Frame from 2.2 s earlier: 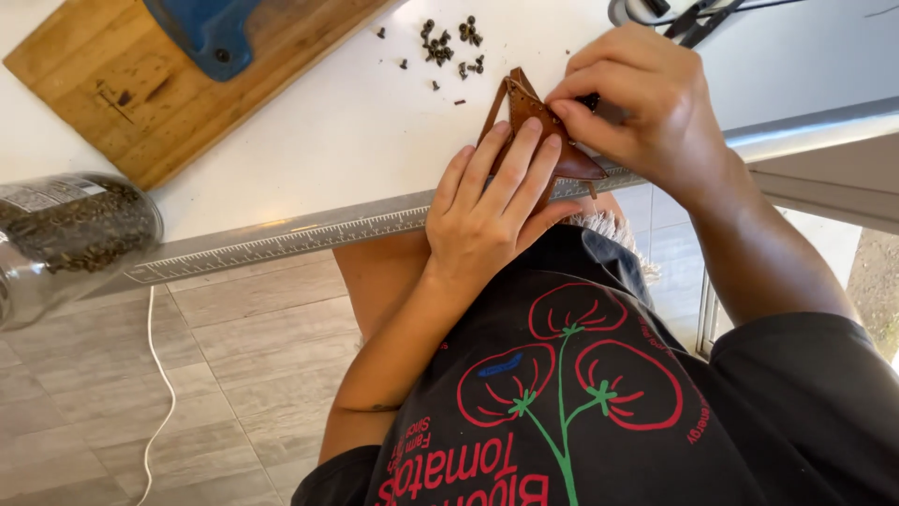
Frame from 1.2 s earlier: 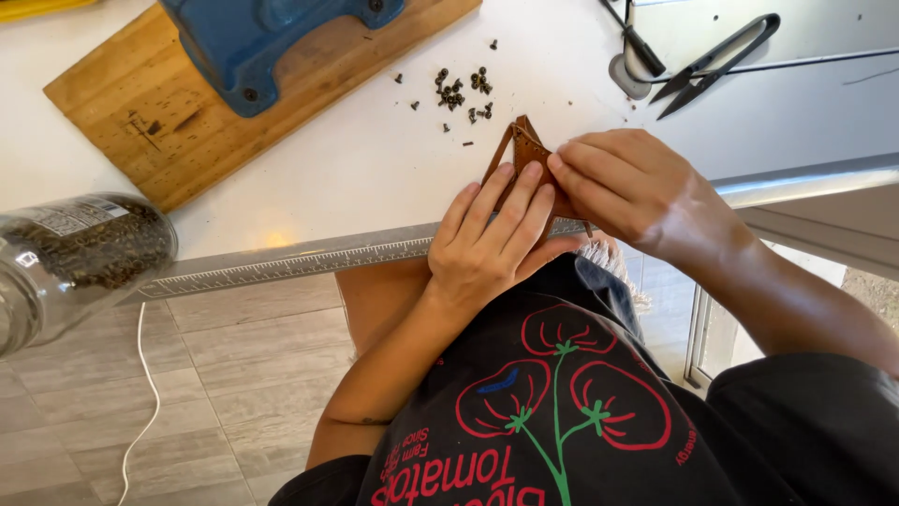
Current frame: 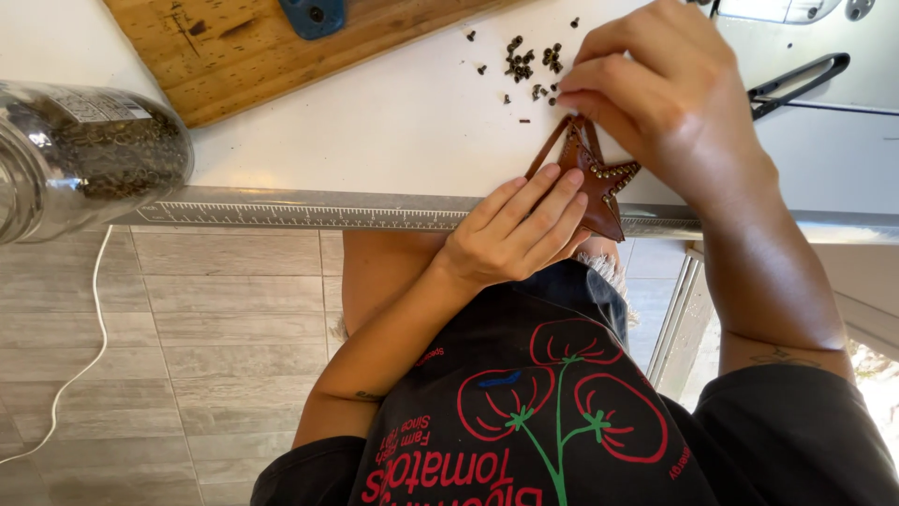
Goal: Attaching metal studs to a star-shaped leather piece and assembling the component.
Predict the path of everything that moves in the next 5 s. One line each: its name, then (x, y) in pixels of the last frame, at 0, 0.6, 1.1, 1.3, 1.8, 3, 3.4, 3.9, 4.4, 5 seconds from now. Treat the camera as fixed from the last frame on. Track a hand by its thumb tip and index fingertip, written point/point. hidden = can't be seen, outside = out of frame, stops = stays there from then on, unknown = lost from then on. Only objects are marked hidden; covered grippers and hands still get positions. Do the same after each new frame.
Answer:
left hand: (590, 235)/(586, 196) (598, 246)/(585, 200) (595, 244)/(584, 198) (602, 240)/(590, 196) (611, 247)/(588, 191) (619, 243)/(585, 189) (604, 240)/(588, 191) (608, 250)/(586, 190) (604, 246)/(584, 193) (609, 239)/(587, 190)
right hand: (549, 78)/(570, 78) (565, 30)/(534, 53) (518, 45)/(533, 73) (535, 59)/(554, 78) (595, 155)/(598, 154) (618, 176)/(598, 165) (604, 59)/(608, 57) (586, 28)/(572, 28) unknown

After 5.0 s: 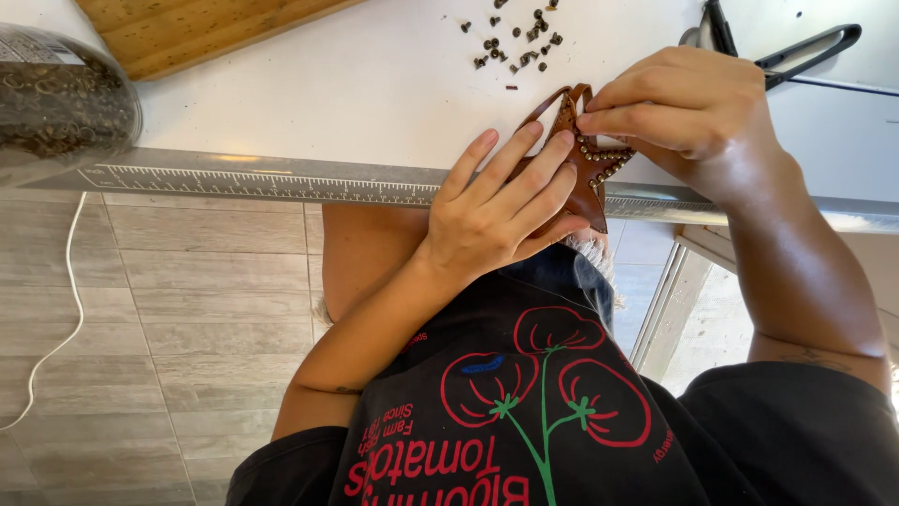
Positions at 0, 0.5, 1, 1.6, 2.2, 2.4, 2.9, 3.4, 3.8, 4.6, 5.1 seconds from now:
brown leather star with strap: (569, 171) (569, 170) (568, 172) (558, 199) (444, 187) (452, 204) (479, 219) (506, 280) (523, 326) (536, 380) (521, 362)
left hand: (595, 218)/(575, 165) (595, 218)/(572, 163) (593, 219)/(570, 163) (543, 216)/(559, 188) (440, 220)/(435, 166) (449, 242)/(448, 187) (479, 259)/(477, 210) (499, 292)/(503, 260) (526, 347)/(499, 302) (550, 406)/(515, 378) (542, 387)/(510, 370)
right hand: (603, 122)/(584, 125) (594, 142)/(580, 134) (601, 160)/(582, 133) (586, 26)/(588, 13) (580, 23)/(584, 33) (636, 28)/(657, 26) (695, 194)/(680, 178) (763, 284)/(764, 255) (689, 218)/(718, 207) (605, 366)/(622, 341) (599, 344)/(610, 304)

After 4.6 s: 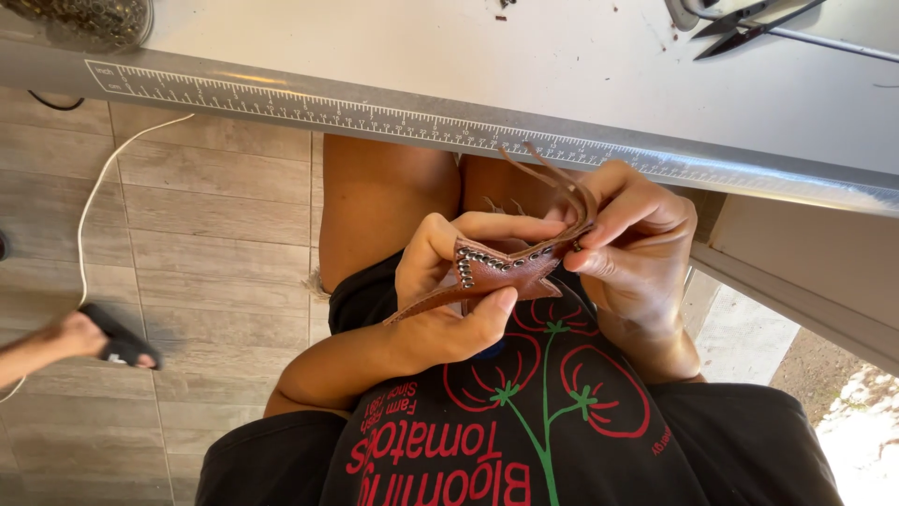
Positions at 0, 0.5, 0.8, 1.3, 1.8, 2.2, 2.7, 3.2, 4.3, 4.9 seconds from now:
brown leather star with strap: (503, 274) (490, 262) (492, 241) (487, 227) (494, 213) (500, 250) (534, 208) (545, 72) (531, 81) (523, 87)
left hand: (513, 293)/(481, 268) (506, 270)/(477, 257) (504, 252)/(475, 236) (527, 238)/(480, 222) (528, 218)/(484, 207) (501, 257)/(500, 243) (509, 236)/(507, 251) (450, 144)/(509, 141) (502, 149)/(478, 88) (491, 154)/(466, 96)
right hand: (572, 262)/(591, 246) (570, 253)/(583, 216) (554, 237)/(593, 221) (555, 243)/(557, 216) (562, 194)/(580, 187) (587, 227)/(597, 213) (618, 217)/(637, 221) (638, 106)/(642, 142) (756, 142)/(631, 86) (622, 103)/(629, 90)

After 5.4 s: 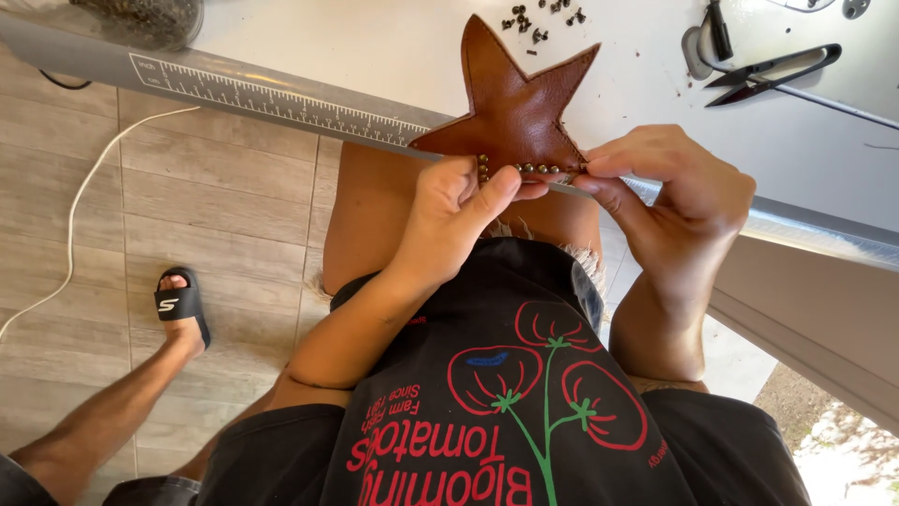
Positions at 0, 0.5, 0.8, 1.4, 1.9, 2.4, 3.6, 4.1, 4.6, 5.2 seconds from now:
brown leather star with strap: (515, 122) (497, 127) (476, 131) (458, 119) (485, 127) (485, 121) (488, 90) stops
left hand: (516, 175)/(543, 165) (502, 169)/(527, 175) (478, 165)/(499, 188) (469, 158)/(495, 164) (494, 168)/(513, 169) (503, 156)/(518, 153) (529, 185)/(530, 153) (521, 154)/(523, 106) (524, 159)/(523, 99) (561, 176)/(525, 67)
right hand: (577, 170)/(597, 169) (560, 162)/(565, 172) (532, 172)/(539, 174) (534, 144)/(540, 143) (566, 137)/(566, 153) (631, 123)/(625, 127) (557, 62)/(565, 62) outside outside (538, 56)/(540, 59)

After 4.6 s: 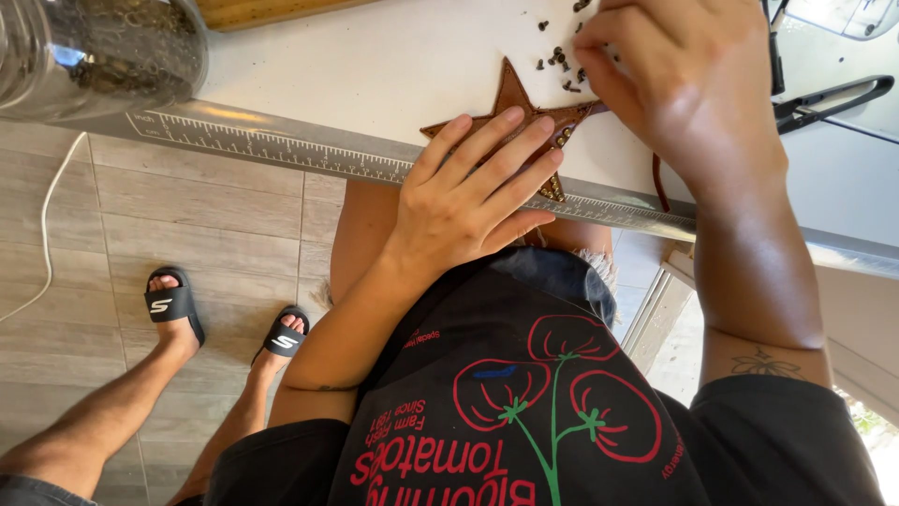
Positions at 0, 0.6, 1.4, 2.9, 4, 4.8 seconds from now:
brown leather star with strap: (517, 131) (516, 133) (520, 135) (586, 290) (515, 182) (553, 91)
small metal stud: hidden hidden hidden (646, 289) (654, 94) (654, 92)
left hand: (559, 210)/(560, 149) (596, 224)/(564, 115) (574, 208)/(561, 133) (602, 306)/(615, 271) (531, 179)/(534, 146) (576, 69)/(621, 51)
right hand: (581, 19)/(593, 43) (580, 106)/(581, 108) (594, 125)/(590, 118) (657, 290)/(662, 275) (665, 90)/(678, 108) (762, 90)/outside

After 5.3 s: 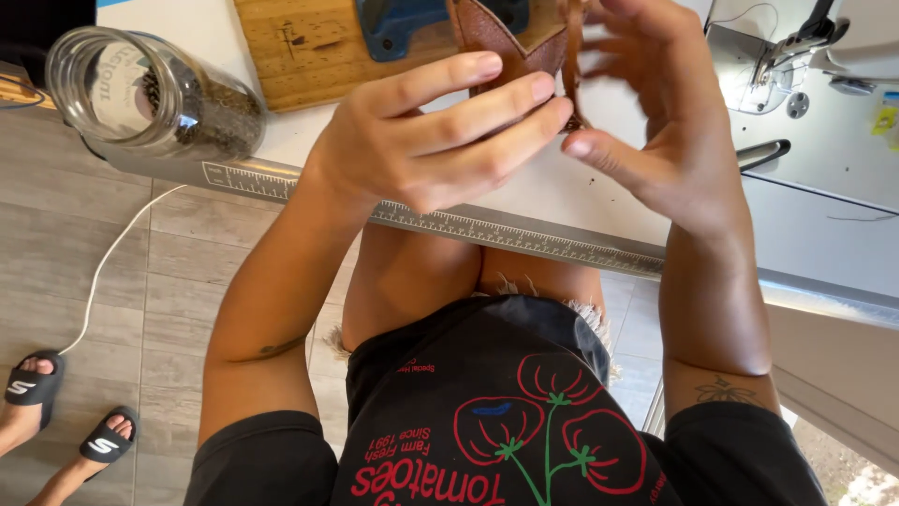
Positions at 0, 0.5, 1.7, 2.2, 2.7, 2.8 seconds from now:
brown leather star with strap: (517, 77) (511, 125) outside outside outside (526, 0)
left hand: (532, 141)/(563, 114) (526, 195)/(539, 194) (514, 14)/(520, 31) (514, 17)/(520, 21) (509, 19)/(516, 18) (503, 18)/(513, 23)
right hand: (577, 129)/(607, 10) (691, 155)/(669, 73) unknown

